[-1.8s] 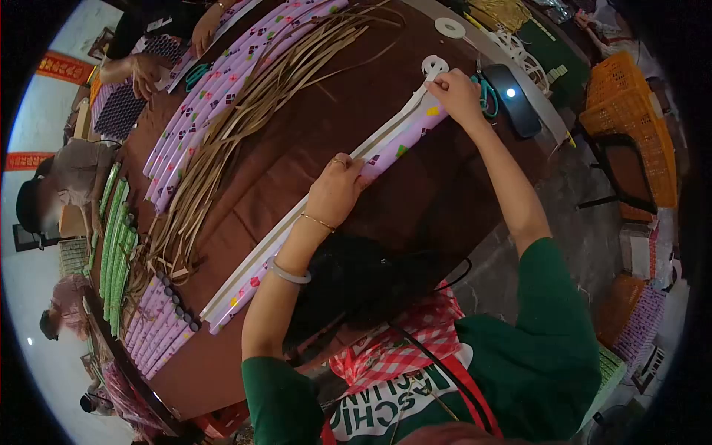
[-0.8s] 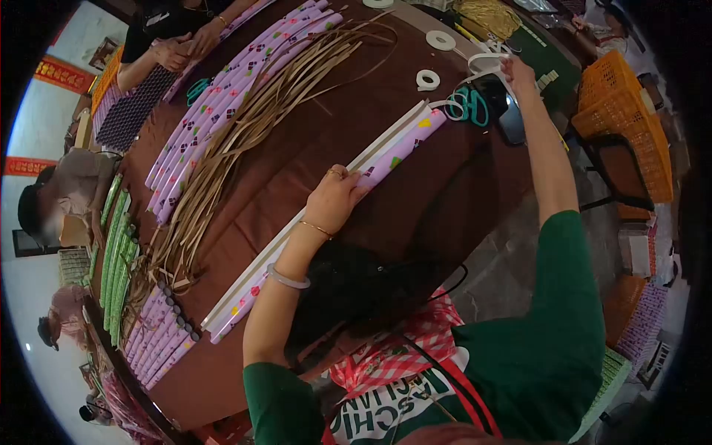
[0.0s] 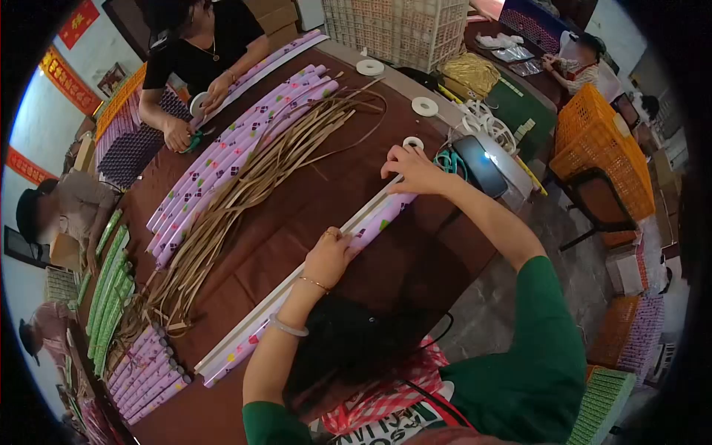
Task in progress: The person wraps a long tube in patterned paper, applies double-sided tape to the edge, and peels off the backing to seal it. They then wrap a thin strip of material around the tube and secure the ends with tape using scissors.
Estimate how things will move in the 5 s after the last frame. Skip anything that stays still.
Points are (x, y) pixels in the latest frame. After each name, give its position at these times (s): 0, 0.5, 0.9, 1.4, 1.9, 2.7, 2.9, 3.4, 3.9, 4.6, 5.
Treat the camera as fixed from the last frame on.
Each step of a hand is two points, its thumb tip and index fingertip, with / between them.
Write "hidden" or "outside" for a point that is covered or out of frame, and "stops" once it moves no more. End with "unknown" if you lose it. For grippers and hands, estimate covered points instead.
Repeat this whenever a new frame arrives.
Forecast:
right hand: (390, 192)/(390, 181) (396, 192)/(401, 183) (409, 178)/(418, 175) (406, 177)/(418, 174) (407, 178)/(418, 172) (392, 76)/(388, 61) (387, 70)/(380, 45) (445, 43)/(443, 18) (444, 37)/(439, 16) (447, 35)/(439, 7) (442, 40)/(435, 14)

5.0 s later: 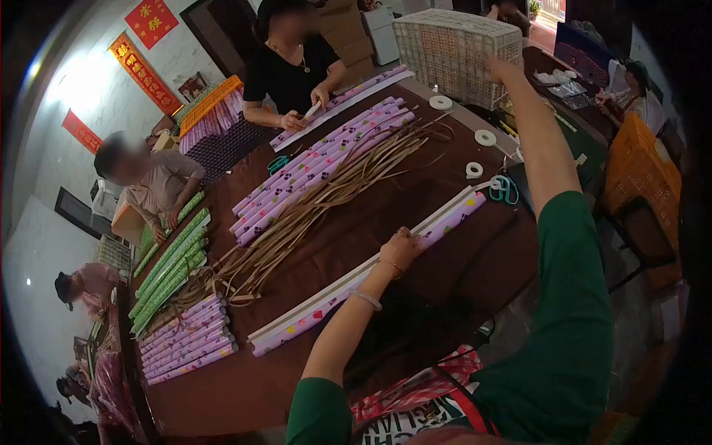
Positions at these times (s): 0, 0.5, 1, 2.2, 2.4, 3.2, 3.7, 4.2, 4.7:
long tube in purple patterned paper: (375, 275) (374, 273) (373, 275) (370, 277) (372, 278) (372, 272) (378, 267) (396, 259) (416, 246)
white tape backing strip: (495, 182) (495, 182) (495, 182) (495, 183) (495, 183) (516, 163) (522, 147) (533, 148) hidden
right hand: (494, 78)/(488, 56) (494, 77)/(483, 54) (485, 81)/(476, 56) (449, 194)/(437, 178) (473, 195)/(469, 188) (519, 136)/(514, 124) (518, 152)/(519, 139) (537, 154)/(539, 151) (437, 242)/(429, 225)

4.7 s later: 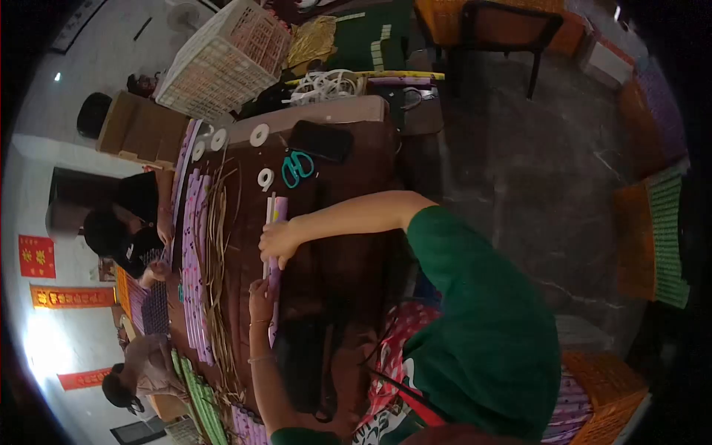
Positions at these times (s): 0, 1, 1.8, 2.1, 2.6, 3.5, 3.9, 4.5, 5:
long tube in purple patterned paper: (274, 284) (270, 332) (264, 348) (270, 344) (271, 343) (270, 332) (271, 328) (271, 346) (269, 344)
left hand: (274, 284)/(270, 278) (271, 385)/(268, 382) (276, 389)/(268, 386) (278, 388)/(275, 390) (279, 390)/(269, 388) stops
right hand: (282, 267)/(267, 261) (290, 259)/(274, 254) (272, 257)/(258, 258) (282, 251)/(268, 250) (282, 263)/(268, 257) (270, 288)/(260, 287) (267, 209)/(264, 204) (276, 265)/(267, 259) (277, 258)/(265, 256)

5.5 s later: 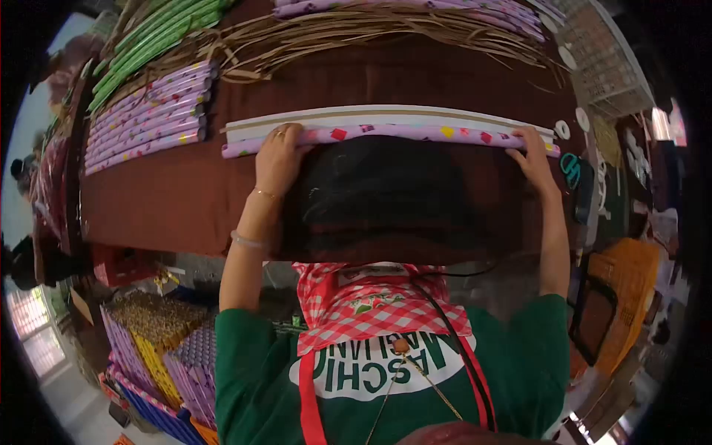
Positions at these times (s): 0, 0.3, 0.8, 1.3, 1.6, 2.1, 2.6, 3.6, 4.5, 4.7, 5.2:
long tube in purple patterned paper: (394, 129) (407, 131) (404, 130) (395, 129) (391, 126) (372, 125) (370, 124) (409, 117) (411, 108) (415, 107) (431, 111)
left hand: (307, 146)/(299, 128) (306, 147)/(302, 127) (306, 148)/(302, 127) (304, 144)/(297, 126) (304, 144)/(296, 127) (304, 141)/(296, 124) (306, 138)/(298, 130) (304, 126)/(307, 102) (301, 107)/(310, 103) (310, 102)/(320, 94) (467, 122)/(471, 108)
right hand: (511, 149)/(515, 133) (512, 150)/(516, 135) (512, 149)/(516, 134) (514, 145)/(513, 131) (515, 143)/(513, 129) (514, 143)/(513, 130) (517, 145)/(516, 130) (518, 131)/(512, 121) (478, 127)/(469, 103) (477, 127)/(474, 101) (478, 124)/(481, 104)

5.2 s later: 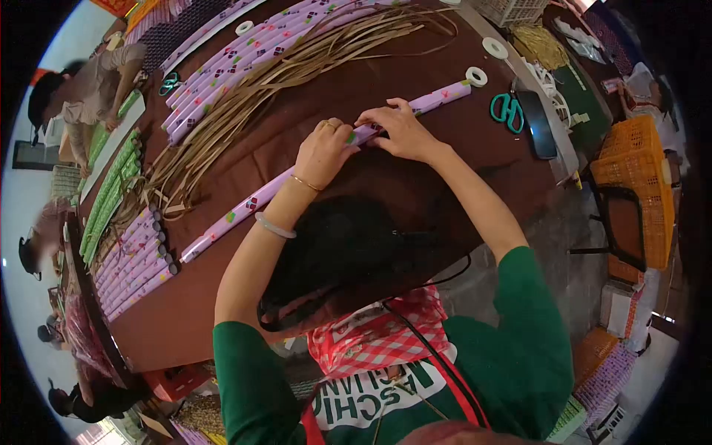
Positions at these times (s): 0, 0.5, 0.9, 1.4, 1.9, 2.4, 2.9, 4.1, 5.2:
long tube in purple patterned paper: (318, 162) (320, 158) (316, 162) (310, 165) (305, 165) (304, 165) (305, 164) (315, 162) (319, 159)
right hand: (373, 141)/(362, 121) (368, 142)/(363, 126) (368, 139)/(362, 127) (371, 134)/(364, 130) (367, 129)/(361, 124) (372, 125)/(364, 125) (377, 130)/(366, 128) (390, 141)/(384, 118) (373, 143)/(398, 103)

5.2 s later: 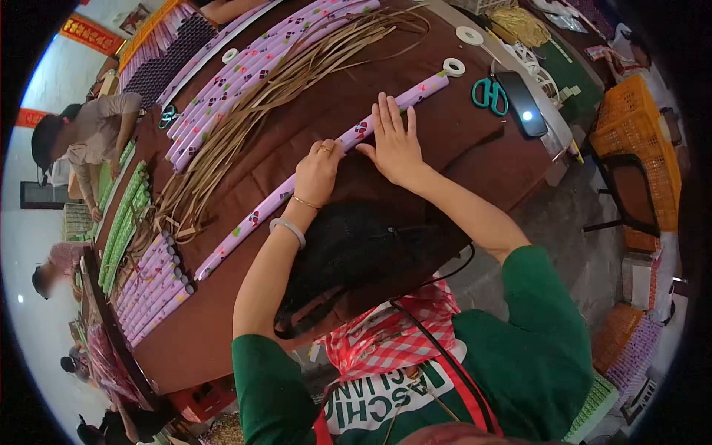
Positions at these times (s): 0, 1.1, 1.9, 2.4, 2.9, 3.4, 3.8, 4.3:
long tube in purple patterned paper: (311, 169) (322, 164) (328, 159) (321, 162) (316, 164) (313, 170) (303, 175) (305, 172)
left hand: (342, 156)/(340, 144) (381, 116)/(370, 114) (381, 124)/(374, 114) (375, 125)/(372, 114) (377, 125)/(373, 113) (381, 122)/(376, 113) (381, 121)/(379, 110) (384, 118)/(381, 109)
right hand: (360, 147)/(377, 106) (398, 102)/(394, 98) (442, 75)/(444, 61) (396, 129)/(415, 96) (414, 115)/(424, 85) (419, 116)/(424, 89) (444, 101)/(465, 82) (424, 113)/(447, 89)

